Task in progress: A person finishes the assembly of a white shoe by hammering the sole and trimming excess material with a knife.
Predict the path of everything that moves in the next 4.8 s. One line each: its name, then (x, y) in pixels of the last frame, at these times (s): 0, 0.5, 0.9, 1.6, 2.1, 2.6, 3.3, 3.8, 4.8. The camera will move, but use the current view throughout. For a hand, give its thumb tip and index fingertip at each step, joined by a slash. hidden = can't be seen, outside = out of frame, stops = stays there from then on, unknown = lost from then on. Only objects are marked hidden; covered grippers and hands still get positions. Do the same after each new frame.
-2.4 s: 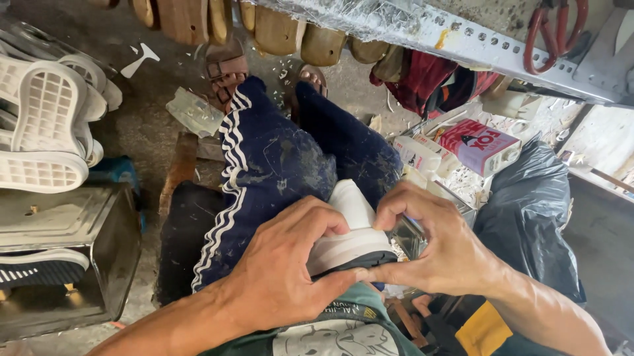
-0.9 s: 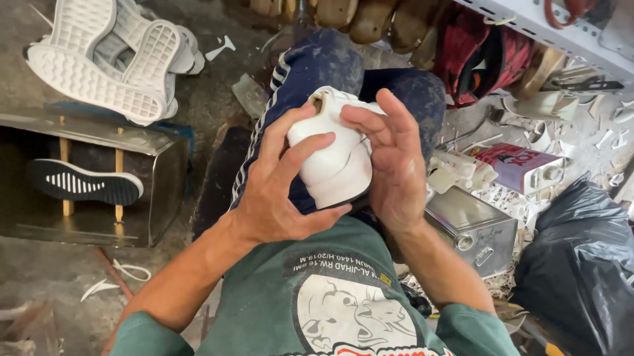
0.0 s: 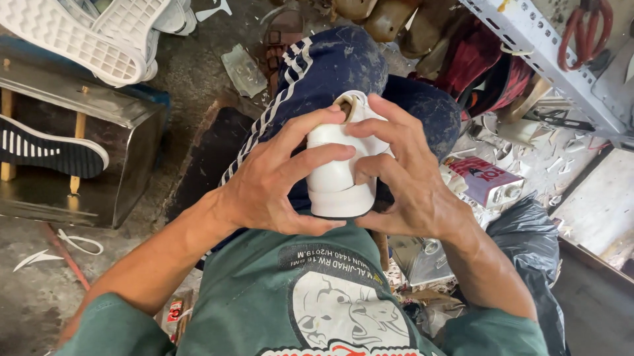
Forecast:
white strap sneaker with black outsole: (343, 158) (330, 157) (320, 147) (367, 140) (375, 135) (364, 155) (376, 147) (373, 150) (371, 139)
red-handled scissors: (587, 28) (587, 28) (587, 28) (587, 28) (587, 28) (587, 28) (525, 141) (408, 205) (416, 199)
left hand: (345, 218)/(348, 152) (326, 217)/(325, 151) (323, 209)/(311, 146) (313, 187)/(323, 123) (335, 171)/(344, 119) (363, 106)/(371, 86) (388, 176)/(349, 89) (381, 181)/(348, 103) (378, 177)/(343, 103)
right hand: (345, 205)/(363, 174) (318, 211)/(333, 111) (326, 206)/(341, 113) (411, 168)/(424, 121) (413, 160)/(433, 119) (545, 61)/(554, 45) (587, 119)/(581, 103) (402, 189)/(405, 165) (388, 166)/(384, 149)

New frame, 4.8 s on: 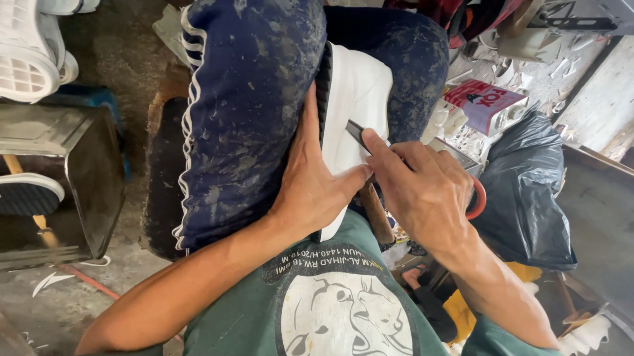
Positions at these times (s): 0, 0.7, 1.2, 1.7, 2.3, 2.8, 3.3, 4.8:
red-handled scissors: (416, 170) (422, 175) (431, 178) (423, 174) (414, 147) (409, 170) (408, 149) (419, 166)
right hand: (378, 150)/(370, 134) (387, 157)/(379, 138) (402, 149)/(398, 135) (397, 153)/(381, 132) (381, 136)/(377, 127) (379, 148)/(385, 130) (373, 132)/(371, 116) (402, 151)/(385, 132)

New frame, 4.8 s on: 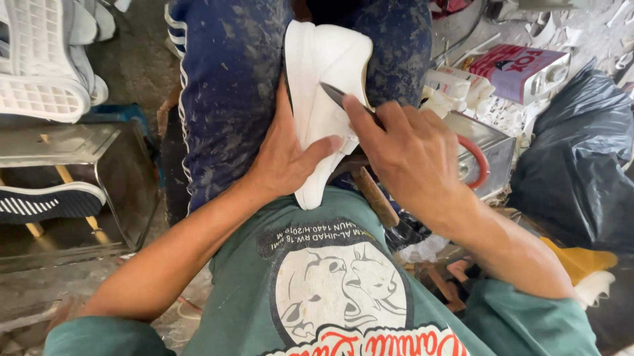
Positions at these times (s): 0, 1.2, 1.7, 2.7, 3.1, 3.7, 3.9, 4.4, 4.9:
white strap sneaker with black outsole: (325, 107) (309, 93) (292, 102) (288, 94) (284, 110) (302, 92) (319, 89) (322, 99) (354, 118)
left hand: (337, 136)/(287, 64) (282, 146)/(246, 88) (282, 151)/(239, 112) (289, 170)/(192, 74) (285, 173)/(185, 85) (363, 159)/(365, 21) (385, 141)/(376, 12) (394, 139)/(379, 26) (375, 157)/(404, 118)
right hand: (377, 119)/(353, 101) outside (344, 126)/(361, 56) (331, 129)/(360, 54) (332, 140)/(364, 67) (400, 103)/(445, 22) (399, 122)/(443, 39) (398, 133)/(413, 75) (412, 169)/(490, 81)

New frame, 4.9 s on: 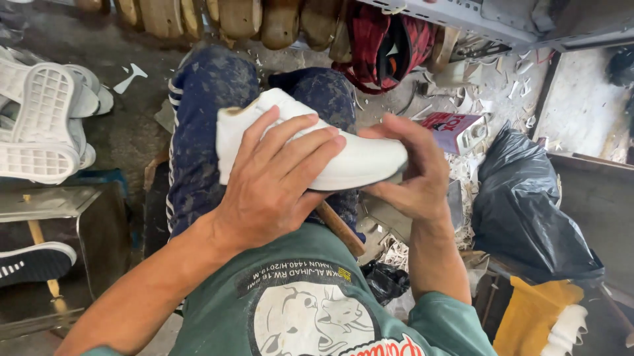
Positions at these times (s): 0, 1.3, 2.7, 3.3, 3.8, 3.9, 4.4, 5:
white strap sneaker with black outsole: (309, 146) (273, 144) (268, 175) (277, 182) (276, 183) (275, 184) (267, 175) (277, 165)
left hand: (327, 173)/(339, 140) (333, 166)/(320, 129) (252, 223)/(238, 199) (264, 227)/(255, 210) (266, 258)/(251, 217) (263, 259)/(248, 219) (263, 239)/(239, 202) (269, 233)/(245, 195)
right hand: (357, 184)/(391, 119) (333, 170)/(337, 134) (260, 239)/(291, 208) (273, 257)/(307, 224) (267, 253)/(286, 202) (260, 258)/(270, 168) (262, 225)/(286, 194) (267, 221)/(293, 202)

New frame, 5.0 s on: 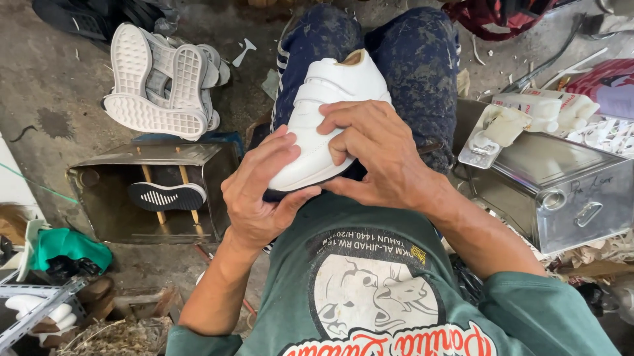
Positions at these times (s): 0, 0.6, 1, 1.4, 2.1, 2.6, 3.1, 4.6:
white strap sneaker with black outsole: (329, 121) (334, 119) (334, 99) (325, 92) (316, 95) (314, 96) (313, 101) (342, 91)
left hand: (315, 189)/(296, 150) (303, 189)/(288, 150) (311, 162)/(294, 121) (309, 148)/(292, 113) (313, 143)/(292, 107) (303, 147)/(293, 110) (311, 148)/(298, 111) (355, 138)/(326, 83)
right hand: (316, 177)/(344, 161) (310, 184)/(325, 87) (340, 141)/(348, 88) (361, 122)/(386, 78) (322, 131)/(338, 116) (322, 133)/(337, 124) (313, 148)/(337, 132) (363, 129)/(376, 96)

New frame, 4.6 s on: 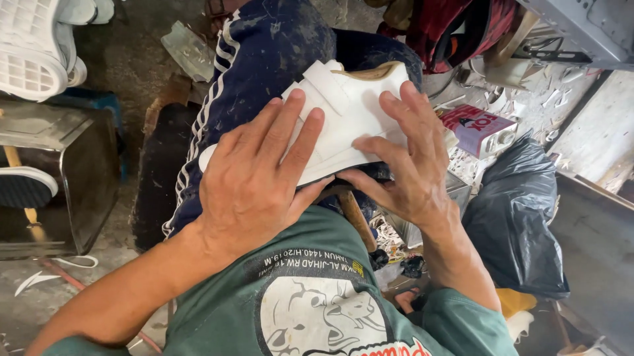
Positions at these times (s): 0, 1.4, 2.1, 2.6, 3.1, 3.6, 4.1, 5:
white strap sneaker with black outsole: (327, 124) (320, 119) (347, 123) (330, 186) (352, 107) (346, 90) (345, 91) (345, 97)
wooden-handled cobbler's hammer: (350, 205) (350, 205) (350, 205) (348, 215) (424, 236) (428, 229) (419, 227) (426, 226)
left hand: (327, 175)/(317, 116) (332, 165)/(311, 112) (336, 177)/(316, 123) (318, 218)/(365, 185) (348, 87)/(321, 53) (348, 64)/(305, 35) (344, 69)/(302, 37) (348, 78)/(303, 42)
right hand: (343, 172)/(364, 140) (322, 152)/(337, 90) (386, 166)/(453, 81) (330, 216)/(355, 204) (418, 226)/(422, 198) (397, 203)/(407, 188) (382, 199)/(391, 189) (385, 195)/(400, 183)

